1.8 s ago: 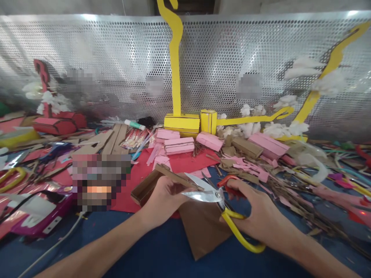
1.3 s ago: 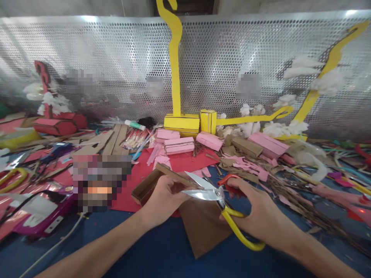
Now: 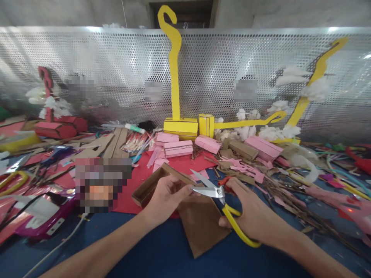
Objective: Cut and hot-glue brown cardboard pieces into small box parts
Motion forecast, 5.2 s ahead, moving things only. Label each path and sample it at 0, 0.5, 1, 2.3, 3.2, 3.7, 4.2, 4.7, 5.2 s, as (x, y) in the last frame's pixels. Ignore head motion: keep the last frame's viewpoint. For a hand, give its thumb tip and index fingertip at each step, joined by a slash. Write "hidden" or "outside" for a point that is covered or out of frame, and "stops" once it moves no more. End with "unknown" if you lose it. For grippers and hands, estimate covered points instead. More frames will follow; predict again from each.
scissors with yellow and red handles: (220, 194) (218, 199) (221, 195) (223, 189) (213, 200) (213, 200) (214, 199) (220, 195) (228, 180)
brown cardboard strip: (180, 176) (181, 177) (182, 174) (187, 178) (196, 195) (196, 197) (196, 193) (193, 189) (188, 188)
left hand: (197, 186)/(197, 185) (200, 191)/(199, 191) (194, 181)/(193, 181) (193, 180)/(193, 182) (201, 196)/(201, 197) (201, 196)/(202, 196) (201, 196)/(202, 193) (199, 191)/(197, 194) (193, 182)/(193, 181)
right hand: (223, 217)/(223, 193) (215, 221)/(227, 206) (216, 213)/(234, 209) (219, 204)/(228, 195) (211, 223)/(224, 213) (211, 220)/(225, 214) (213, 218)/(226, 217) (216, 206)/(232, 207) (225, 192)/(234, 188)

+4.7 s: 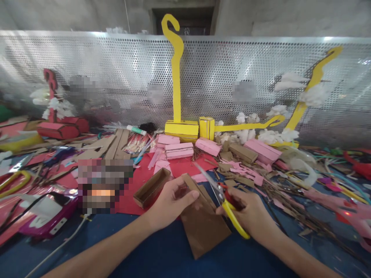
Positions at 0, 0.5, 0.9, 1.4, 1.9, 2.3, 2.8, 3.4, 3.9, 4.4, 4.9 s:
scissors with yellow and red handles: (221, 197) (229, 183) (228, 183) (220, 193) (217, 197) (217, 198) (217, 198) (224, 191) (227, 184) (227, 185) (224, 188)
brown cardboard strip: (195, 191) (190, 190) (190, 189) (188, 178) (185, 176) (184, 175) (183, 175) (185, 175) (186, 179) (192, 182) (192, 183)
left hand: (200, 192)/(198, 195) (195, 184)/(194, 182) (194, 182)/(193, 184) (190, 178)/(188, 173) (190, 180)/(188, 178) (190, 181)/(189, 177) (190, 180)/(189, 175) (188, 175)/(185, 177) (182, 172)/(189, 176) (196, 186)/(193, 178) (198, 188)/(193, 185)
right hand: (216, 207)/(232, 209) (225, 194)/(234, 190) (225, 195)/(233, 191) (219, 212)/(225, 199) (218, 215)/(220, 198) (215, 218)/(222, 206) (216, 218)/(226, 212) (220, 203)/(231, 200) (222, 195)/(235, 195) (224, 197)/(233, 194) (221, 203)/(226, 189)

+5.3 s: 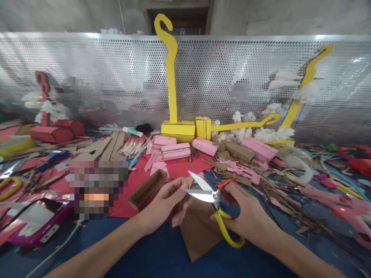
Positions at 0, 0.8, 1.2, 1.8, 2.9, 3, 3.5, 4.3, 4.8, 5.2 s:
scissors with yellow and red handles: (216, 198) (217, 193) (221, 191) (221, 193) (229, 185) (229, 183) (226, 184) (220, 181) stops
brown cardboard strip: (185, 193) (185, 202) (185, 203) (185, 205) (187, 198) (187, 196) (191, 194) (186, 188) (206, 205) (208, 183)
open brown cardboard box: (147, 190) (147, 190) (147, 190) (147, 190) (147, 190) (147, 190) (147, 190) (147, 190) (147, 190) (155, 180)
left hand: (188, 185)/(184, 195) (190, 188)/(186, 202) (191, 190)/(192, 198) (192, 192)/(191, 200) (190, 187)/(188, 200) (190, 187)/(188, 198) (192, 190)/(198, 200) (188, 183)/(187, 190) (200, 207)/(200, 210) (167, 185)/(156, 182)
right hand: (216, 213)/(222, 198) (219, 207)/(223, 197) (222, 200)/(226, 188) (225, 198)/(227, 191) (226, 192)/(239, 197) (226, 190)/(237, 192) (225, 194)/(230, 186) (227, 184)/(226, 174) (212, 199)/(220, 214) (226, 180)/(226, 182)

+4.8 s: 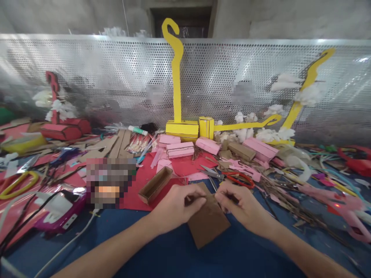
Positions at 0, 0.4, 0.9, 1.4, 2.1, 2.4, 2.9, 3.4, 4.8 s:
brown cardboard strip: (210, 198) (212, 179) (214, 172) (220, 174) (210, 201) (211, 199) (212, 202) (210, 198) (221, 178)
open brown cardboard box: (156, 185) (163, 175) (178, 190) (189, 192) (201, 199) (203, 198) (204, 202) (203, 200) (201, 189)
left hand: (205, 200)/(205, 203) (174, 180)/(163, 177) (177, 163)/(188, 179) (181, 174)/(194, 179) (201, 192)/(200, 176) (204, 192)/(201, 176) (204, 191)/(199, 180) (202, 188)/(199, 178) (200, 189)/(198, 194)
right hand: (216, 193)/(224, 206) (228, 177)/(228, 178) (222, 185)/(219, 179) (224, 183)/(223, 185) (212, 202)/(217, 207) (214, 203)/(219, 210) (212, 202)/(216, 210) (212, 201)/(215, 206) (229, 184)/(226, 186)

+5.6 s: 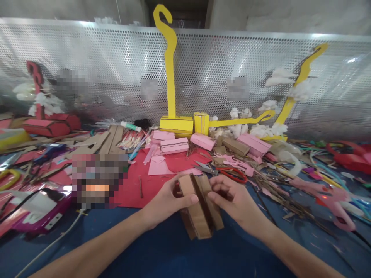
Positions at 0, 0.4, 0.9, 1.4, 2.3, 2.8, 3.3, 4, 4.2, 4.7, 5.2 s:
brown cardboard strip: (212, 201) (211, 202) (210, 201) (212, 199) (196, 194) stops
open brown cardboard box: (195, 205) (199, 209) (200, 207) (199, 205) (183, 183) (182, 184) (182, 185) (183, 186) (183, 187) (180, 187) (173, 187)
pink hot glue gun: (325, 195) (325, 195) (325, 195) (325, 195) (325, 195) (344, 196) (315, 176) (316, 174) (317, 173) (317, 166) (221, 167)
left hand: (200, 196)/(195, 178) (202, 202)/(199, 181) (203, 201)/(198, 182) (201, 196)/(197, 180) (179, 171)/(184, 171) (179, 172)/(184, 171) (180, 172)/(184, 172) (181, 173)/(184, 174) (181, 173)/(184, 174) (180, 172)/(183, 171) (179, 167)/(178, 168)
right hand: (208, 192)/(209, 188) (206, 190)/(209, 190) (207, 190)/(208, 186) (211, 186)/(211, 183) unknown

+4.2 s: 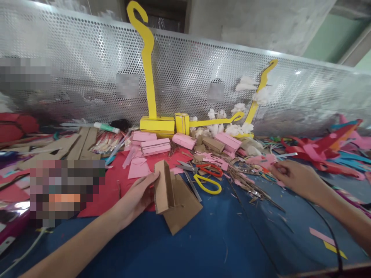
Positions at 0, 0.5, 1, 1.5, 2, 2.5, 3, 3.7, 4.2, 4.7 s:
open brown cardboard box: (163, 187) (160, 188) (154, 188) (156, 195) stops
pink hot glue gun: (265, 163) (261, 158) (194, 165) (189, 173) (189, 173) (188, 175) (188, 175) stops
left hand: (161, 174)/(165, 174) (160, 173)/(163, 172) (159, 169)/(159, 169) (162, 174)/(165, 175) stops
right hand: (266, 168)/(283, 176) (264, 166)/(270, 171) (198, 175)/(209, 180) (196, 181)/(211, 189) (197, 181)/(203, 187) (196, 184)/(206, 192) (196, 183)/(207, 192) (197, 183)/(209, 192) (195, 184)/(208, 193) (195, 186)/(209, 195)

